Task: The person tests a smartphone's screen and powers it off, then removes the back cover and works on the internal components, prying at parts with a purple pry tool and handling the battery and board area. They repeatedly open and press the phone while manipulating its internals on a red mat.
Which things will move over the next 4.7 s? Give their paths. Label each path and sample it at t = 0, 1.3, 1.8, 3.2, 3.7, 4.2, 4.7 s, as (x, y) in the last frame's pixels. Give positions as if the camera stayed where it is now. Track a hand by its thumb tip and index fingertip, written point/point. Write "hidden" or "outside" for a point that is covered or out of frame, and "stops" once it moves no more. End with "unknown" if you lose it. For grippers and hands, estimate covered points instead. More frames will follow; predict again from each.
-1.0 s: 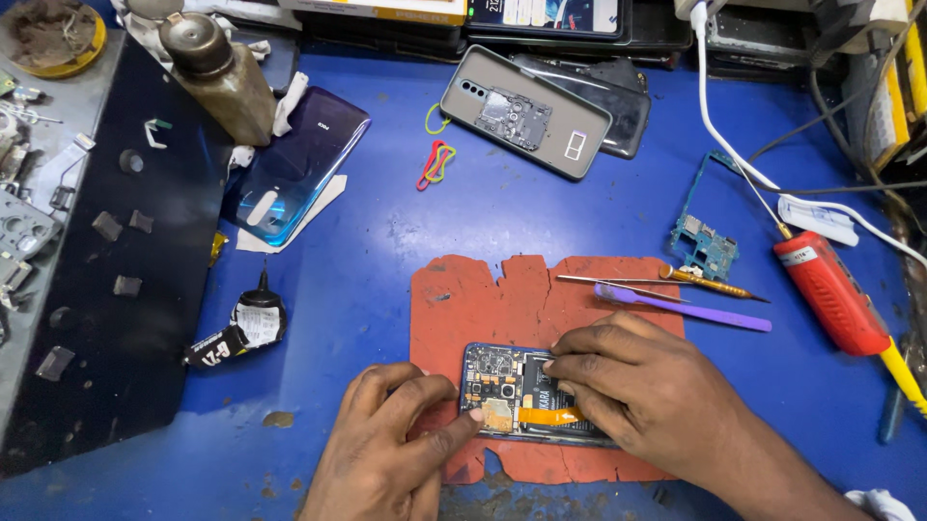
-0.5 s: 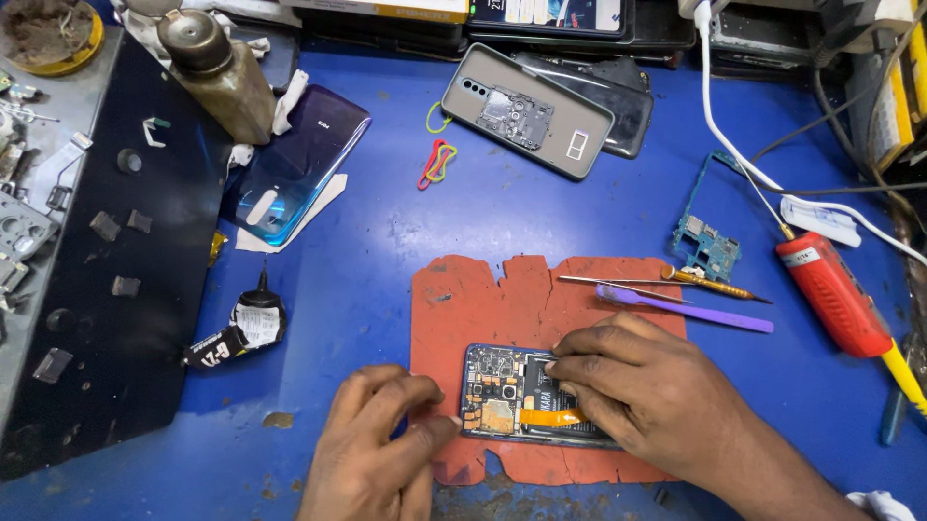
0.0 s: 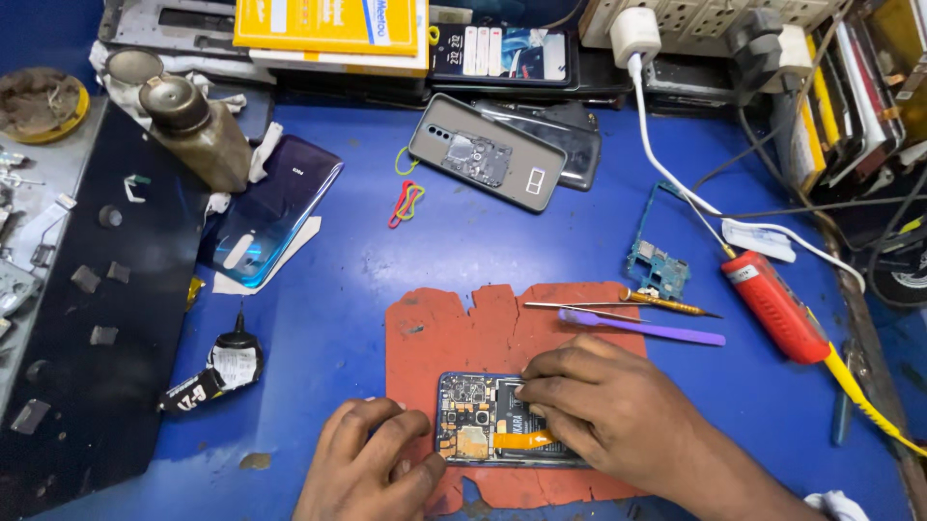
opened smartphone with exposed board and battery: (516, 420) (516, 420) (516, 421) (532, 467) (535, 450) (538, 442) (532, 441)
left hand: (422, 477)/(432, 456) (409, 484)/(423, 465) (418, 485)/(435, 454) (488, 460)/(474, 446) (490, 352)/(489, 373) stops
right hand: (544, 418)/(525, 395) (546, 419)/(528, 396) (530, 491)/(498, 394) (589, 486)/(520, 429) (577, 418)/(510, 415) (564, 403)/(505, 409) (561, 399)/(501, 404)

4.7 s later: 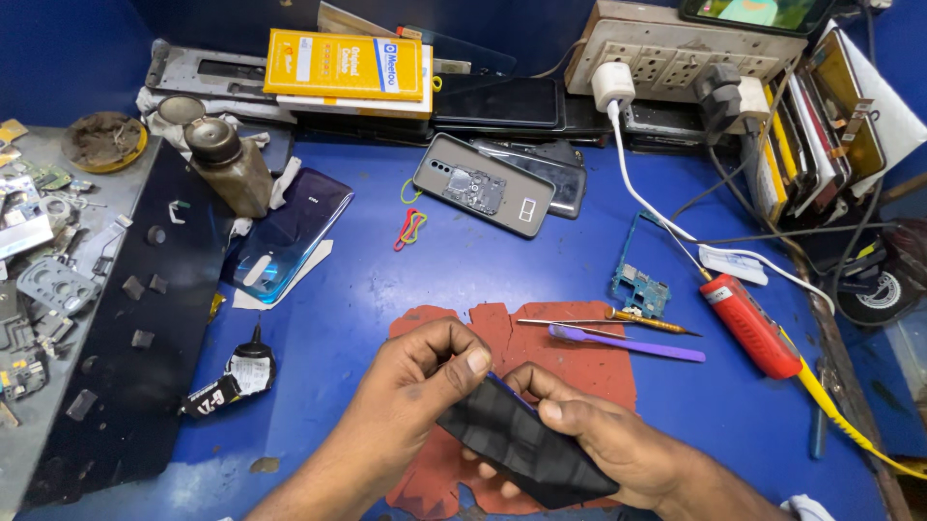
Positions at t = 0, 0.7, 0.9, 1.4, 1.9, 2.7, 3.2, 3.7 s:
opened smartphone with exposed board and battery: (521, 441) (512, 433) (510, 423) (529, 381) (512, 386) (505, 385) stops
left hand: (481, 357)/(482, 379) (473, 351)/(473, 371) (477, 381)/(468, 390) (484, 406)/(480, 308) (483, 404)/(475, 319) (477, 399)/(470, 323) (480, 405)/(475, 323) (475, 399)/(469, 320)
right hand: (547, 400)/(494, 410) (550, 407)/(488, 418) (557, 436)/(508, 410) (529, 442)/(563, 369) (516, 447)/(540, 369) (527, 447)/(501, 409) (531, 447)/(493, 415) (526, 444)/(531, 382)

